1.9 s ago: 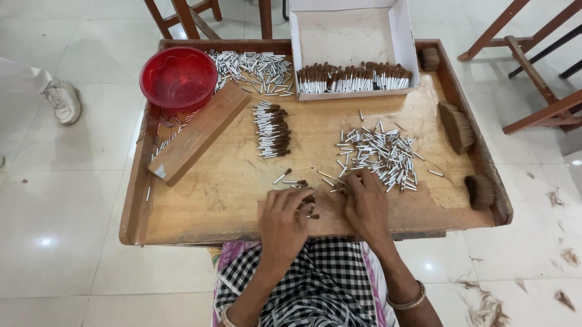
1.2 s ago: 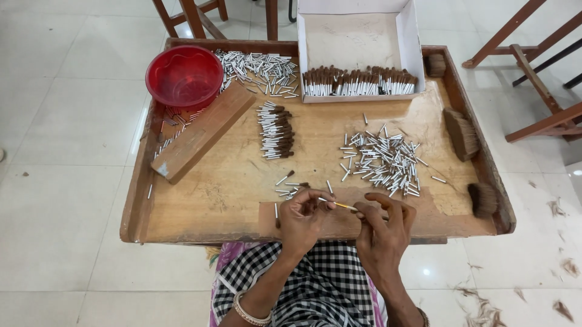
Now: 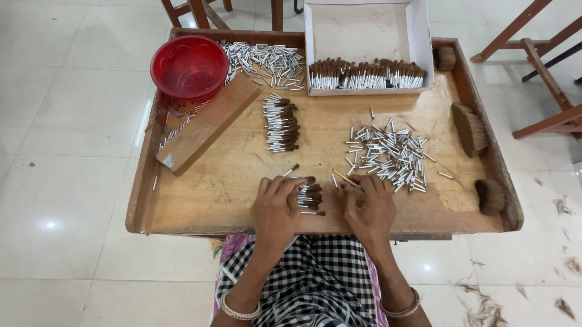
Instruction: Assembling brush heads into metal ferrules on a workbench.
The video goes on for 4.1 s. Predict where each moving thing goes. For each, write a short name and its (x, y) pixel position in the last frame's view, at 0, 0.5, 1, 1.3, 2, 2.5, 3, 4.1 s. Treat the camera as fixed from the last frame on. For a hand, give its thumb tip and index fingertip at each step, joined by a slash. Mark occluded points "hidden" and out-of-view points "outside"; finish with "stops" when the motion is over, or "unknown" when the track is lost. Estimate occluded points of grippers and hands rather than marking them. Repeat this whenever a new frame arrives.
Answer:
thin yellow stick tool: (346, 179) (354, 194) (348, 205) (342, 202) (359, 211) (362, 177) hidden (376, 193)
silver ferrule for brush head: (335, 181) (337, 198) (322, 196) (319, 190) (335, 199) (317, 186) (331, 200) hidden
left hand: (296, 189)/(303, 180) (328, 195)/(331, 191) (329, 198)/(327, 196) (322, 190)/(324, 189) (338, 209)/(344, 208) (314, 194)/(320, 184) (328, 206)/(333, 198) (334, 195)/(340, 194)
right hand: (350, 188)/(352, 181) (352, 205)/(355, 190) (364, 213)/(356, 203) (355, 209)/(349, 201) (347, 213)/(346, 204) (346, 182)/(340, 171) (334, 197)/(331, 187) (354, 199)/(356, 188)

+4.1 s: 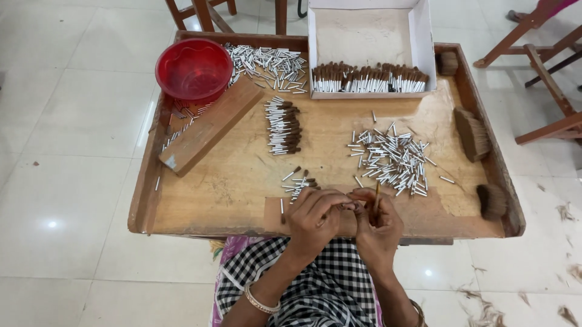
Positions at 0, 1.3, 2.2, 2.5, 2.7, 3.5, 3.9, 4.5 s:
thin yellow stick tool: (376, 197) (387, 222) (350, 201) (356, 206) (354, 207) hidden hidden (340, 160)
silver ferrule for brush head: (349, 205) (343, 212) (328, 199) (323, 194) (324, 196) (347, 212) (337, 205) hidden
left hand: (335, 198)/(341, 197) (341, 215)/(347, 209) (341, 210)/(345, 200) (334, 199)/(331, 197) (335, 201)/(334, 198) (342, 224)/(351, 209) (341, 214)/(345, 216) (315, 190)/(317, 178)
right hand: (354, 202)/(357, 191) (354, 210)/(351, 206) (360, 204)/(355, 196) (370, 213)/(365, 204) (372, 216)/(364, 206) (357, 207)/(356, 204) (342, 217)/(343, 216) (357, 176)/(355, 169)

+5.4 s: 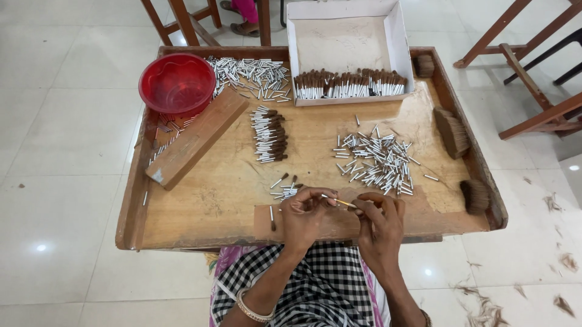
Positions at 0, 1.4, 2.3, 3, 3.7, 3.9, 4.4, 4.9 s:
thin yellow stick tool: (348, 204) (335, 204) hidden (332, 216) (341, 193) (340, 206) (333, 204) (369, 213)
silver ferrule for brush head: (327, 197) hidden (334, 208) (314, 205) (321, 201) (308, 195) (309, 197) (331, 213)
left hand: (330, 200)/(334, 194) (323, 214)/(325, 203) (329, 214)/(332, 207) (312, 211)/(317, 207) (323, 209)/(325, 201) (316, 198)/(315, 198) (315, 201)/(316, 197) (329, 221)/(333, 213)
right hand: (364, 212)/(358, 202) (350, 208)/(344, 198) (346, 210)/(343, 200) (333, 212)/(330, 213) (340, 207)/(342, 194) (356, 211)/(352, 204) (342, 209)/(339, 204) (340, 211)/(337, 209)

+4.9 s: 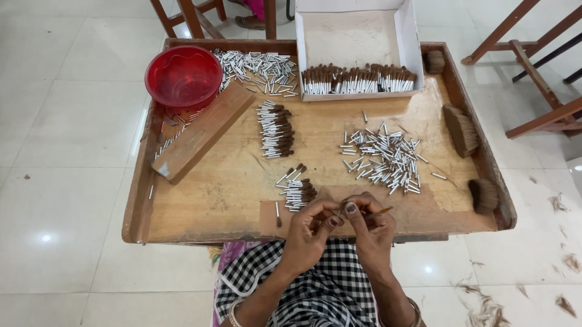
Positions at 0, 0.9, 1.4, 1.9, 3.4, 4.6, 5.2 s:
thin yellow stick tool: (378, 213) (352, 184) (351, 204) (369, 198) (338, 180) (371, 196) (355, 204)
silver ferrule for brush head: hidden (338, 199) (320, 195) (334, 199) hidden hidden hidden
silver ferrule for brush head: hidden hidden hidden hidden hidden (359, 201) (333, 196)
left hand: (338, 219)/(342, 211) (336, 200)/(332, 191) (328, 200)/(329, 195) (329, 204)/(332, 198) (335, 203)/(336, 188) (350, 198)/(352, 193) (341, 198)/(341, 196)
right hand: (348, 209)/(346, 207) (342, 196)/(340, 193) (370, 212)/(362, 205) (356, 205)/(355, 200) (352, 202)/(354, 188) (369, 204)/(369, 190) (371, 210)/(365, 200)

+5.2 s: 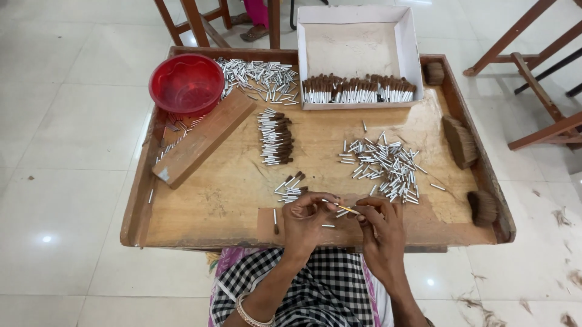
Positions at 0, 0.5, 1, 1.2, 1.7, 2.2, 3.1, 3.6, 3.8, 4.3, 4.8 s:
thin yellow stick tool: (349, 210) (377, 218) (352, 232) (346, 229) (331, 222) (335, 220) (344, 216) (383, 223) (365, 219) (375, 226) (369, 207)
silver ferrule for brush head: (327, 202) (338, 220) (321, 208) (334, 216) hidden hidden hidden hidden hidden hidden hidden
silver ferrule for brush head: (328, 226) (328, 226) (328, 226) (327, 225) (324, 222) (335, 219) (321, 209) (340, 222) (331, 210) (338, 220) hidden
left hand: (336, 204)/(336, 202) (336, 225)/(340, 217) (329, 217)/(334, 219) (329, 223)/(333, 216) (288, 208)/(297, 193) (330, 210)/(331, 210) (323, 214)/(326, 209) (338, 227)/(342, 219) (335, 220)/(339, 220) (335, 228)/(336, 223) (296, 204)/(302, 196)
right hand: (365, 216)/(359, 207) (345, 214)/(342, 212) (340, 224)/(344, 225) (342, 219)/(340, 211) (334, 224)/(334, 211) (351, 221)/(352, 209) (355, 223)/(350, 213) (352, 217)/(347, 214) (352, 223)/(347, 213) (346, 223)/(344, 215) (364, 207)/(359, 197)

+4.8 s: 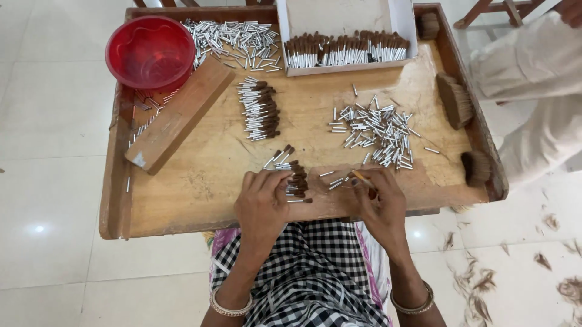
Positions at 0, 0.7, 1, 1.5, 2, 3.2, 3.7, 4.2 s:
thin yellow stick tool: (363, 179) (353, 180) (348, 190) (349, 195) hidden (342, 170) (342, 191) hidden
silver ferrule for brush head: (337, 181) (320, 177) (316, 179) (317, 185) (335, 191) hidden hidden hidden
silver ferrule for brush head: (336, 185) (336, 185) (336, 185) (336, 185) hidden (331, 185) (312, 182) (335, 187)
left hand: (287, 182)/(292, 173) (324, 181)/(328, 175) (326, 182)/(324, 178) (329, 190)/(327, 185) (333, 199)/(337, 191) (326, 188)/(324, 181) (320, 184)/(318, 181) (329, 198)/(330, 191)
right hand: (358, 179)/(352, 169) (361, 188)/(362, 177) (366, 197)/(358, 187) (368, 201)/(358, 191) (344, 194)/(340, 183) (337, 183)/(335, 178) (362, 200)/(352, 190) (340, 193)/(337, 184)

